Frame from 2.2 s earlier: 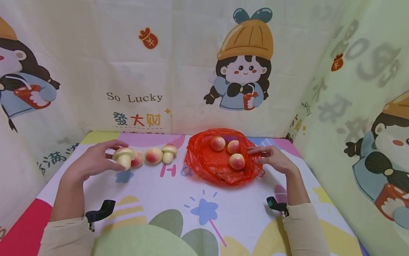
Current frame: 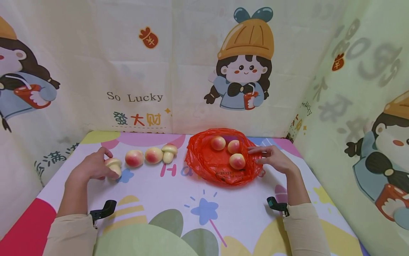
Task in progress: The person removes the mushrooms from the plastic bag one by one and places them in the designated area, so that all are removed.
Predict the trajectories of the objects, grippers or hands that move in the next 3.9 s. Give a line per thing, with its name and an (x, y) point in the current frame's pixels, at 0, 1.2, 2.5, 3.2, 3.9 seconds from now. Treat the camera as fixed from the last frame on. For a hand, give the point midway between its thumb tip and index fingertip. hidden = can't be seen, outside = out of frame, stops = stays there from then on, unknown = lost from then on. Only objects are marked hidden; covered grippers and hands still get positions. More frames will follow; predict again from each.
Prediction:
left hand: (111, 169) (116, 166) (118, 165) (113, 159) (125, 147)

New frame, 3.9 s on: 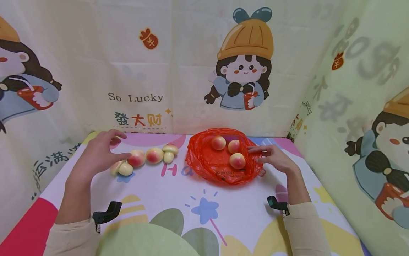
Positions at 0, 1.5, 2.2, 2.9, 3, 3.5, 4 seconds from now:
left hand: (126, 147) (182, 148) (198, 149) (203, 150) (203, 150) (207, 151) (213, 149)

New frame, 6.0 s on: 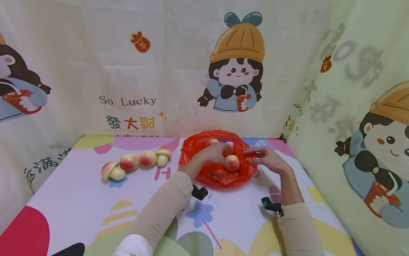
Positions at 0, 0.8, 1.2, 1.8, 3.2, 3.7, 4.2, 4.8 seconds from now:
pink and yellow peach: (232, 163) (232, 163) (233, 163) (230, 163) (215, 163) (203, 162) (182, 163) (160, 167)
left hand: (233, 159) (236, 162) (236, 162) (234, 162) (219, 162) (206, 161) (185, 162) (162, 165)

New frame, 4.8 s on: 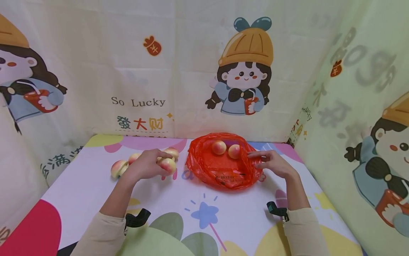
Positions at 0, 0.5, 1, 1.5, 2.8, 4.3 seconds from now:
pink and yellow peach: (167, 166) (154, 171) (149, 174) stops
left hand: (170, 165) (156, 171) (148, 177) (145, 176) (145, 174) (152, 165)

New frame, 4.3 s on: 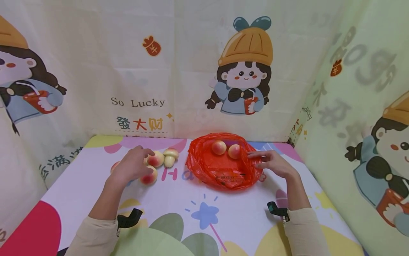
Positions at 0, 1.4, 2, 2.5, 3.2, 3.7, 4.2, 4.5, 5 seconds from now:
left hand: (152, 165) (213, 148) (220, 145) (221, 144) (222, 146) (223, 147) (222, 147) (226, 148) (226, 148)

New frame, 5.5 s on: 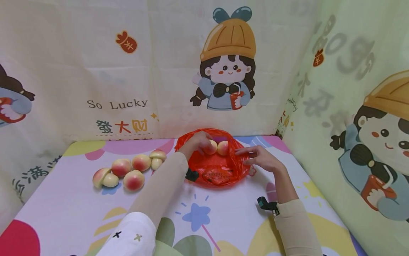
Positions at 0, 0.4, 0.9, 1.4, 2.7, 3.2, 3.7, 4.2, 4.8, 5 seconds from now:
pink and yellow peach: (211, 147) (211, 149) (212, 150) (211, 151) (190, 162) (173, 167) (160, 171) (156, 176) stops
left hand: (213, 147) (214, 149) (214, 149) (213, 150) (194, 162) (177, 167) (165, 172) (159, 176) (159, 179) (159, 181)

